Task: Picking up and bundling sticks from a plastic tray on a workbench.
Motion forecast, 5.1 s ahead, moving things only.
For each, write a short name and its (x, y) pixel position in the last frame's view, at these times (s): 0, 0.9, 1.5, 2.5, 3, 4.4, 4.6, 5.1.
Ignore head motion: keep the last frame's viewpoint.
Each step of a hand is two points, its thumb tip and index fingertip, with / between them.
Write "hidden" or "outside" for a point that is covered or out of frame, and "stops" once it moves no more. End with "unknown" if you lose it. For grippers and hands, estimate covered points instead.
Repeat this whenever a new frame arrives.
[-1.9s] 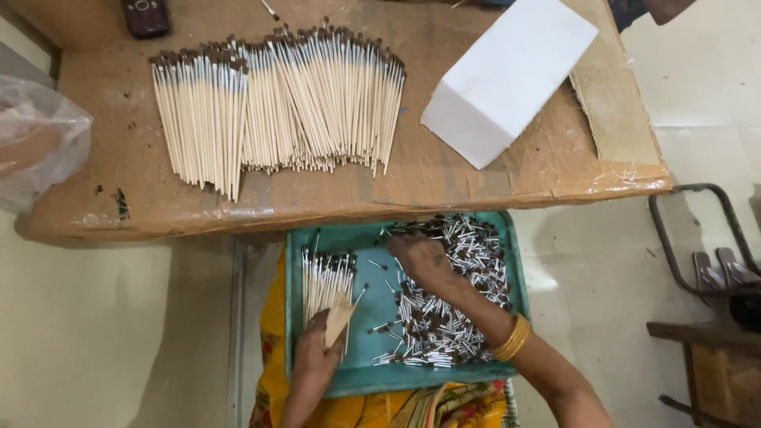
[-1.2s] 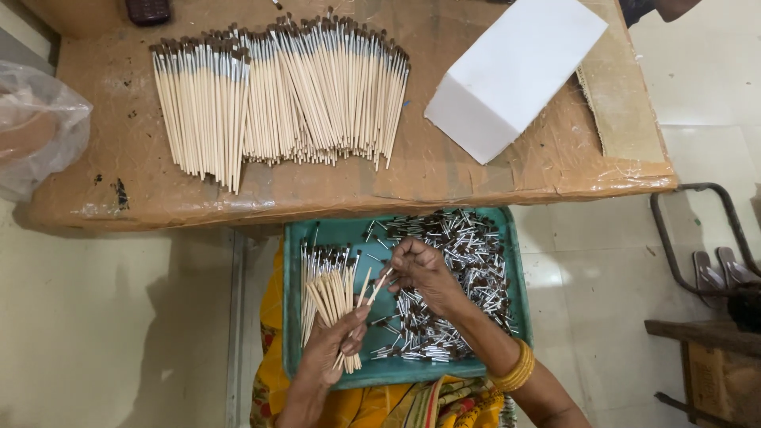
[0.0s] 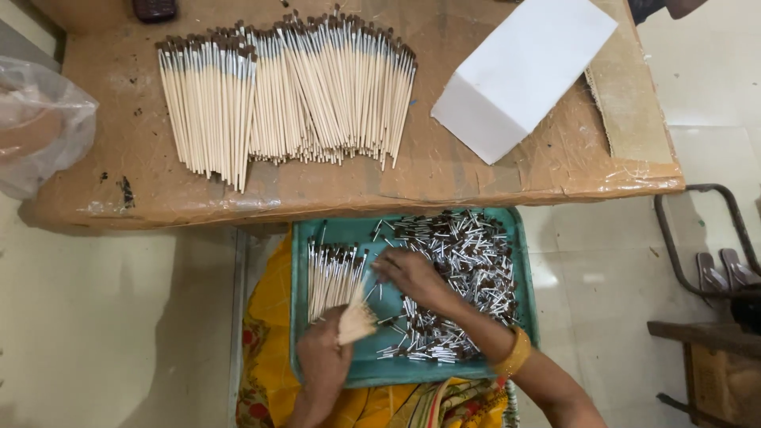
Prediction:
bundle of wooden sticks: (354, 325) (338, 319) (362, 319) (335, 315) (348, 320) (345, 322) (324, 326) (329, 315)
left hand: (347, 325)/(347, 309) (364, 311)/(369, 300) (354, 333)/(356, 314) (367, 312)/(364, 307) (347, 325)/(347, 308) (346, 326)/(343, 306) (341, 326)/(345, 319) (357, 312)/(356, 300)
right hand: (377, 265)/(377, 271) (392, 260)/(390, 264) (391, 286)/(386, 272) (396, 261)/(399, 263) (371, 272)/(378, 275) (371, 258)/(368, 250) (372, 253)/(369, 248) (389, 254)/(387, 259)

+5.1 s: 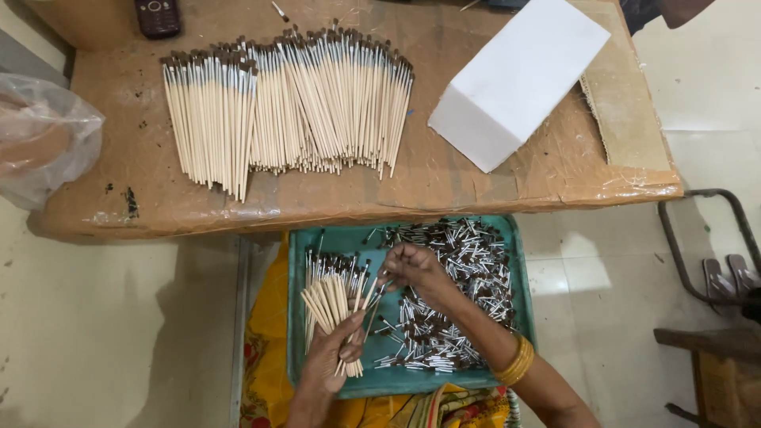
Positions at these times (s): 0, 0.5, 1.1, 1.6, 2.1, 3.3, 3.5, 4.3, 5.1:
bundle of wooden sticks: (332, 321) (359, 328) (325, 322) (356, 328) (330, 327) (344, 322) (330, 324) (343, 316) (335, 323)
left hand: (359, 317)/(359, 306) (352, 333)/(353, 307) (349, 315)/(355, 302) (362, 330)/(362, 307) (345, 327)/(349, 321) (348, 334)/(345, 313) (347, 321)/(355, 318) (365, 318)/(366, 311) (358, 316)/(365, 309)
right hand: (391, 261)/(389, 265) (372, 272)/(374, 275) (377, 260)/(377, 260) (382, 277)/(386, 280) (387, 246)/(379, 235) (396, 254)/(387, 244) (390, 247)/(388, 240) (386, 270)/(387, 274) (390, 260)/(388, 263)

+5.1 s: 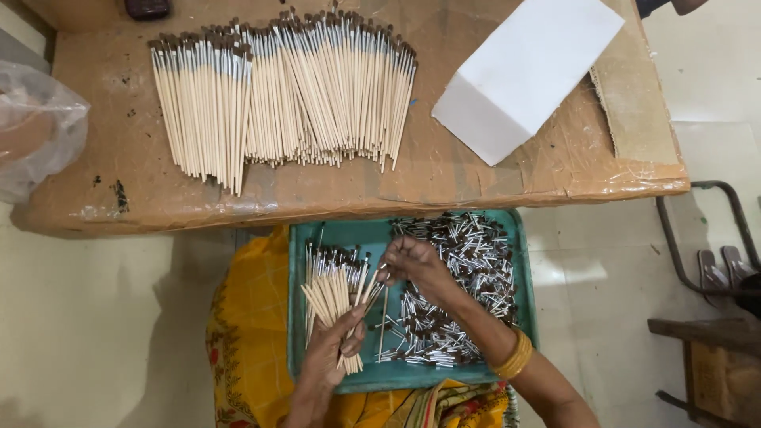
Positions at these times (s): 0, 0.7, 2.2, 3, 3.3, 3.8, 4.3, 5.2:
bundle of wooden sticks: (334, 317) (362, 320) (371, 326) (344, 314) (344, 314) (349, 316) (331, 315) (334, 320)
left hand: (358, 311)/(365, 303) (357, 326)/(359, 309) (361, 330)/(364, 306) (368, 313)/(373, 301) (369, 314)/(375, 303) (342, 331)/(339, 304) (356, 310)/(360, 295) (345, 326)/(349, 318)
right hand: (391, 254)/(389, 257) (389, 264)/(396, 272) (387, 276)/(388, 282) (400, 257)/(399, 259) (404, 260)/(404, 262) (384, 263)/(378, 254) (386, 248)/(385, 249) (396, 248)/(395, 247)

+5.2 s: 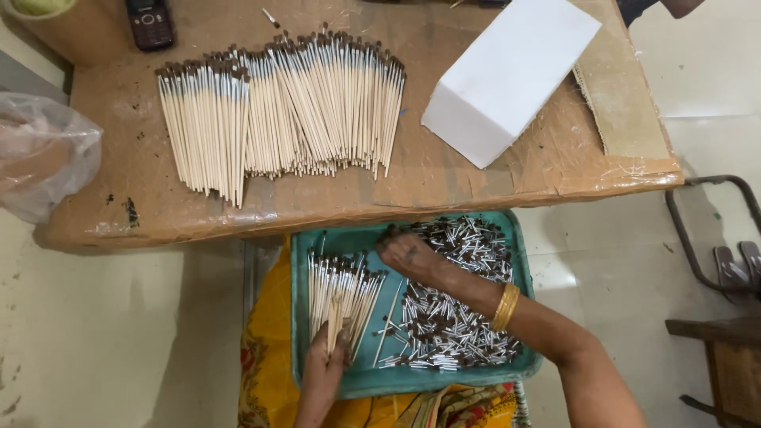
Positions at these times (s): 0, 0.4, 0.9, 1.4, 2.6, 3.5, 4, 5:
bundle of wooden sticks: (335, 326) (337, 323) (344, 316) (354, 331) (345, 323) (329, 324) (348, 316) (337, 325)
wooden paintbrush: hidden hidden (377, 300) (384, 316) hidden hidden hidden hidden
left hand: (346, 331)/(350, 324) (358, 320)/(363, 306) (371, 320)/(373, 308) (376, 335)/(380, 323) (366, 321)/(372, 312) (341, 329)/(347, 322) (371, 313)/(379, 305) (346, 328)/(349, 320)
right hand: (394, 253)/(393, 253) (386, 255)/(383, 255) (393, 275)/(390, 274) (397, 291)/(398, 298) (396, 268)/(399, 271) (393, 247)/(395, 250) (399, 263)/(398, 262) (387, 262)/(389, 259)

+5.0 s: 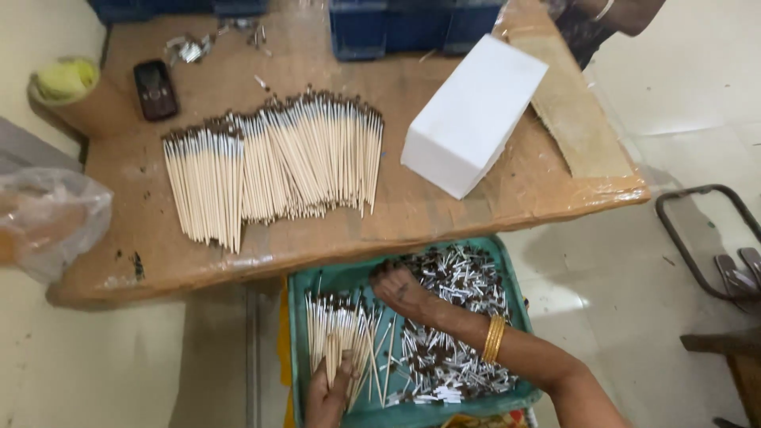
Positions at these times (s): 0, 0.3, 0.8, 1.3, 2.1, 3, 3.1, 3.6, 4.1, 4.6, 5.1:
bundle of wooden sticks: (337, 359) (340, 358) (355, 347) (350, 349) (350, 350) (339, 346) (343, 349) (371, 347) (335, 348) (344, 348) (366, 347)
left hand: (344, 361)/(348, 353) (357, 355)/(355, 346) (373, 344)/(379, 334) (369, 344)/(377, 334) (375, 347)/(380, 340) (360, 344)/(366, 338) (363, 345)/(372, 342) (361, 358)/(361, 333) (347, 349)/(355, 350) (363, 342)/(370, 330) (358, 357)/(355, 336)
right hand: (380, 293)/(383, 290) (393, 283)/(392, 276) (414, 285)/(408, 280) (400, 289)/(399, 292) (395, 306)/(398, 308) (388, 286)/(386, 289) (390, 288)/(390, 291) (378, 303)/(381, 308) (388, 272)/(382, 262) (391, 286)/(389, 288) (383, 302)/(382, 303)

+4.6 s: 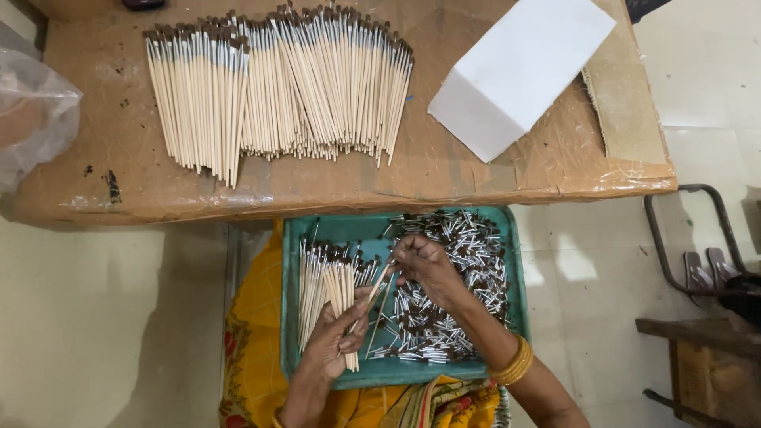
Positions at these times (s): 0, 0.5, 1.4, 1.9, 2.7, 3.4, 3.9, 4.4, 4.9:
bundle of wooden sticks: (342, 309) (364, 310) (341, 309) (373, 316) (343, 309) (347, 304) (373, 316) (339, 307) (350, 311)
wooden paintbrush: hidden hidden hidden hidden (369, 289) (388, 292) hidden hidden hidden
left hand: (364, 306)/(371, 293) (354, 319)/(354, 297) (365, 310)/(369, 304) (364, 321)/(370, 300) (361, 310)/(364, 307) (378, 309)/(382, 300) (357, 324)/(369, 288) (349, 315)/(356, 312) (371, 313)/(378, 302)
right hand: (400, 251)/(398, 253) (387, 266)/(385, 267) (395, 260)/(396, 262) (389, 273)/(392, 277) (397, 249)/(395, 250) (405, 264)/(405, 270) (404, 240)/(407, 238) (402, 235)/(402, 229) (406, 261)/(405, 266)

